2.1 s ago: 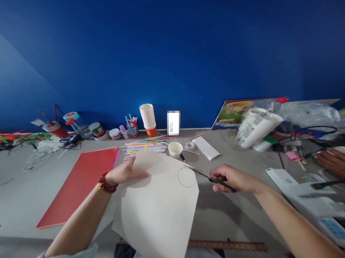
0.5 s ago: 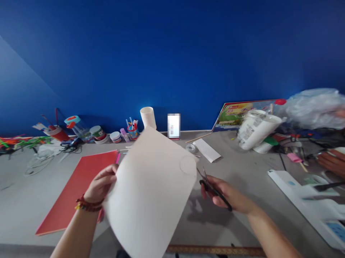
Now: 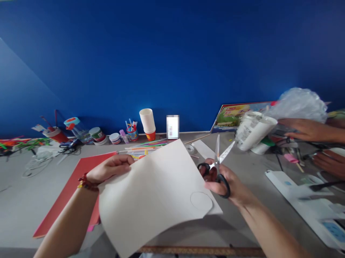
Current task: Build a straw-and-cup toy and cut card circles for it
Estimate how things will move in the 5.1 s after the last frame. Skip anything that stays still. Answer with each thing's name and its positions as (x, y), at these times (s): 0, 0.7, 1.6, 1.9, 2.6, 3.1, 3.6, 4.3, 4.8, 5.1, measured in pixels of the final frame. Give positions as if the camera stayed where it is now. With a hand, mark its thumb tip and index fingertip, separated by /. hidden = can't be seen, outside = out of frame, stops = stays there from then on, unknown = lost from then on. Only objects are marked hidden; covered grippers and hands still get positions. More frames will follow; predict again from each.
white card sheet with drawn circle: (156, 195) (127, 173) (109, 170) (113, 170) (115, 170) (116, 169) (117, 169) (117, 172) (119, 174) (120, 173)
black-handled scissors: (217, 167) (185, 167) (189, 188) (188, 192) (188, 192) (188, 192) (188, 192) (188, 192) (187, 194) (190, 194)
left hand: (130, 168)/(133, 169) (157, 193)/(164, 213) (148, 172)/(154, 173) (150, 174)/(156, 177) (149, 175)/(156, 178) (149, 175)/(156, 179) (149, 175)/(157, 175) (151, 174)/(157, 176) (156, 176)/(161, 182) (156, 176)/(161, 182)
right hand: (200, 184)/(201, 170) (171, 173)/(176, 167) (195, 197)/(196, 189) (190, 149)/(191, 151) (175, 136)/(176, 133) (176, 136)/(177, 133) (176, 134)/(177, 131) (194, 179)/(197, 182) (194, 198)/(194, 195) (198, 197)/(198, 196)

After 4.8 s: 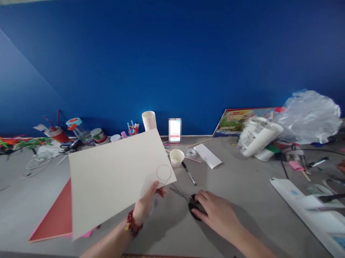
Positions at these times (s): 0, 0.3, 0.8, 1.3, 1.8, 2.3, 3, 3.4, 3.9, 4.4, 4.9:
white card sheet with drawn circle: (120, 178) (121, 176) (114, 177) (119, 175) (128, 175) (129, 175) (130, 173) (130, 172) (132, 168) (135, 164) (137, 162)
black-handled scissors: (190, 201) (193, 201) (192, 210) (177, 203) (183, 197) (184, 197) (187, 197) (187, 198) (188, 199) stops
left hand: (158, 180)/(163, 187) (158, 180)/(163, 187) (155, 178)/(160, 178) (158, 184)/(165, 189) (160, 188)/(169, 202) (161, 189)/(170, 203) (161, 189)/(170, 203) (162, 189)/(168, 203) (160, 188)/(167, 206) stops
right hand: (197, 206)/(196, 202) (201, 204)/(201, 204) (197, 219)/(189, 221) (178, 213)/(175, 217) (184, 206)/(182, 210) (184, 205)/(184, 211) (188, 205)/(189, 214) (187, 204)/(191, 213) (189, 205)/(193, 214) (190, 206)/(197, 216) (191, 207)/(199, 217)

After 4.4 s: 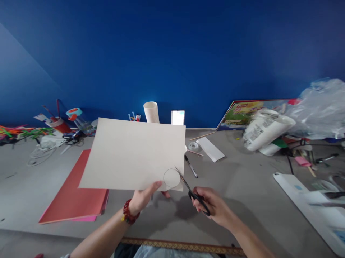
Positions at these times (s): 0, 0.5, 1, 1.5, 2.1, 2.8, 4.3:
white card sheet with drawn circle: (137, 156) (138, 153) (141, 149) (144, 151) (146, 150) (150, 148) (168, 143)
right hand: (192, 198)/(198, 207) (192, 198)/(200, 207) (193, 199)/(202, 207) (191, 204)/(198, 209) (193, 201)/(200, 208) (193, 205)/(203, 209) (194, 207)/(200, 210)

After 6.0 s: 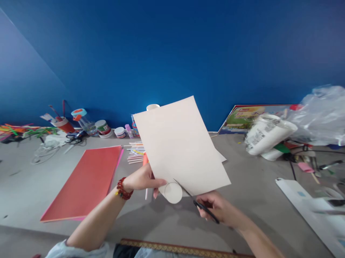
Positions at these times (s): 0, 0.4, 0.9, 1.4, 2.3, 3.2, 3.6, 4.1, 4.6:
white card sheet with drawn circle: (180, 148) (182, 148) (183, 149) (186, 145) (203, 148) (186, 154) (223, 152) (216, 158) (210, 163)
black-handled scissors: (195, 200) (195, 200) (195, 199) (193, 200) (188, 200) (189, 208) (195, 213) (186, 206) (188, 211)
left hand: (167, 183)/(164, 186) (167, 184)/(166, 184) (168, 183)/(163, 187) (166, 171)/(167, 168) (171, 171)/(170, 166) (170, 187)/(174, 167) (183, 187)/(183, 183) (179, 178)/(179, 182) (176, 178)/(177, 184)
right hand: (196, 210)/(202, 216) (196, 212)/(203, 215) (196, 210)/(204, 216) (193, 208)/(197, 216) (187, 209)/(187, 215) (188, 217)/(183, 217) (189, 225)/(185, 217) (180, 219)/(177, 215) (190, 229)/(176, 229)

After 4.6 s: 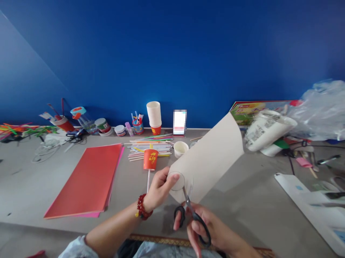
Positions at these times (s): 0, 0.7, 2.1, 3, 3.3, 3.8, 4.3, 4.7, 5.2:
white card sheet with drawn circle: (210, 159) (239, 154) (230, 150) (238, 152) (239, 153) (245, 153) (253, 160) (254, 162) (261, 165)
black-handled scissors: (189, 206) (190, 199) (189, 197) (192, 197) (191, 196) (192, 196) (193, 196) stops
right hand: (191, 222)/(178, 223) (190, 214)/(184, 213) (187, 208)/(186, 210) (185, 208)/(190, 211) (188, 207)/(192, 212) (188, 207)/(194, 212) (189, 207)/(198, 211) (190, 207)/(197, 212) (193, 206)/(199, 211)

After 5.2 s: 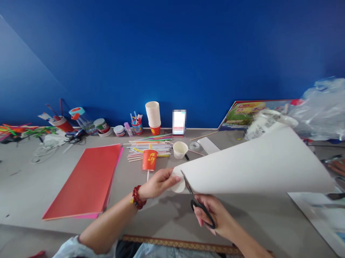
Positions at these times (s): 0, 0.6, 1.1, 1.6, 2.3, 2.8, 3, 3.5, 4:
white card sheet with drawn circle: (261, 166) (256, 164) (255, 163) (257, 164) (223, 159) (206, 178) (202, 177) (202, 173) (199, 174)
left hand: (180, 177)/(180, 183) (184, 180)/(179, 186) (184, 181)/(180, 187) (184, 182)/(179, 188) (182, 180)/(184, 186) (183, 184)/(179, 191) (182, 184)/(178, 191) (183, 185)/(180, 187) (181, 179)/(178, 185)

